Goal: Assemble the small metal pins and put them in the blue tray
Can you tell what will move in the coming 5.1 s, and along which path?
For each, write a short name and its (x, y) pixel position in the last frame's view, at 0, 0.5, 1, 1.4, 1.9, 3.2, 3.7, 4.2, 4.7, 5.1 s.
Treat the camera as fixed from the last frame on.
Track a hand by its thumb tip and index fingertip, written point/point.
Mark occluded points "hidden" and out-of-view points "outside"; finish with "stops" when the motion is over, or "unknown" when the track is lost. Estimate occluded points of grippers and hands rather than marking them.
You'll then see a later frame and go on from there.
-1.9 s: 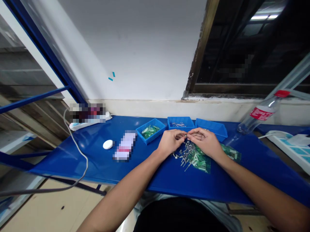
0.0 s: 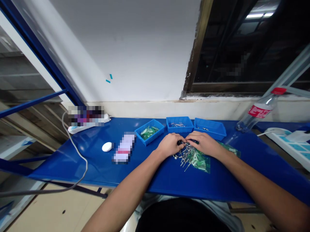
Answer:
small metal pin: hidden hidden (184, 139) (184, 137) stops
left hand: (185, 145)/(187, 143) (182, 144)/(185, 143) (182, 144)/(184, 142) (182, 139)/(183, 138) (185, 135)/(187, 136) (186, 135)/(186, 137) (183, 138)/(185, 134) (183, 137)/(186, 135) (187, 137)/(186, 136) (183, 140)/(185, 132)
right hand: (189, 142)/(184, 143) (189, 142)/(184, 142) (188, 141)/(184, 141) (187, 138)/(185, 137) stops

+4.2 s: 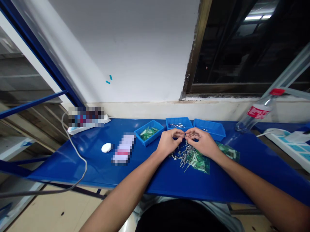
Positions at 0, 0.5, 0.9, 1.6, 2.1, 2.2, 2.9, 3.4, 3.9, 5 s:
small metal pin: (185, 135) (185, 136) (184, 136) (185, 135) (200, 128) (200, 128) hidden hidden hidden hidden
left hand: (183, 138)/(185, 135) (186, 138)/(185, 137) (183, 140)/(184, 133) (181, 139)/(186, 131) (182, 135)/(185, 131) (182, 135)/(184, 131) (177, 132)/(181, 129) (179, 134)/(183, 132) (180, 136)/(183, 134) (182, 137)/(185, 134)
right hand: (186, 138)/(186, 135) (187, 137)/(185, 137) (186, 137)/(186, 136) (187, 140)/(185, 134) (203, 129)/(201, 128) (202, 130)/(200, 130) (186, 142)/(181, 142) (186, 141)/(181, 141) (187, 140)/(181, 141) (186, 137)/(184, 135)

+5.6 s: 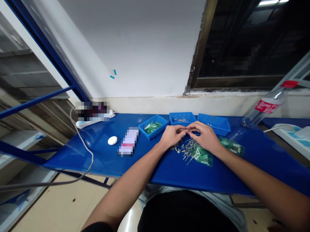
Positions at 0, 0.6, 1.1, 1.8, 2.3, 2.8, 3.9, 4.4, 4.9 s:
small metal pin: (187, 130) (186, 131) (188, 131) (186, 132) (193, 127) (201, 123) hidden hidden hidden
right hand: (189, 132)/(187, 130) (188, 132)/(188, 130) (190, 132)/(187, 130) (187, 133)/(187, 131) (196, 129)/(192, 127) (203, 124)/(201, 124) (184, 140)/(180, 141) (188, 132)/(188, 128) (188, 130)/(189, 128)

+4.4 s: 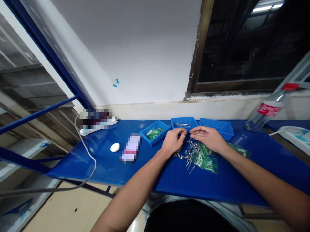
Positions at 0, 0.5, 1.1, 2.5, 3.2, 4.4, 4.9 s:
small metal pin: (190, 134) (189, 133) (192, 133) (189, 135) (193, 128) hidden hidden
left hand: (186, 133)/(189, 134) (188, 135)/(191, 133) (191, 135)/(190, 130) (189, 135)/(186, 123) (191, 141)/(192, 137) (187, 138)/(189, 132) (189, 138)/(191, 134)
right hand: (191, 136)/(191, 133) (191, 135)/(192, 132) (193, 135)/(192, 134) (191, 136)/(190, 138) (194, 126)/(194, 132) (194, 136)/(190, 135) (191, 135)/(190, 135)

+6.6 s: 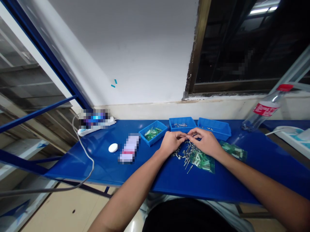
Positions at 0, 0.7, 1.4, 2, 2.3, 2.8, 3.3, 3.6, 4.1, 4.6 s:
small metal pin: (186, 136) (188, 135) (187, 135) (188, 133) (188, 133) (189, 133) (192, 128) (193, 126) (199, 122) hidden
left hand: (186, 139)/(188, 137) (189, 137)/(189, 134) (185, 138)/(187, 131) (187, 136)/(186, 131) (187, 134)/(186, 130) (188, 134)/(186, 130) (189, 139)/(189, 137) (189, 140)/(190, 139) (187, 138)/(189, 134) (187, 138)/(188, 134)
right hand: (188, 137)/(189, 135) (190, 137)/(189, 136) (188, 137)/(188, 135) (190, 135)/(191, 133) (190, 135)/(191, 132) (190, 135)/(190, 132) (194, 132)/(192, 127) (195, 128)/(193, 127) (201, 126)/(198, 123) (200, 127)/(201, 129)

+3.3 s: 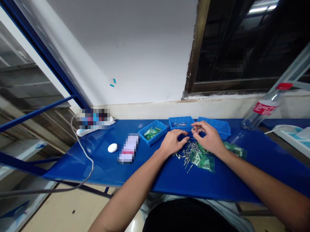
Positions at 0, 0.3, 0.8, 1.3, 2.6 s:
small metal pin: (192, 128) (193, 126) (199, 122) hidden hidden
right hand: (194, 131)/(192, 126) (195, 128)/(193, 126) (200, 125)/(198, 122) (200, 127)/(201, 129) (192, 134)/(191, 136)

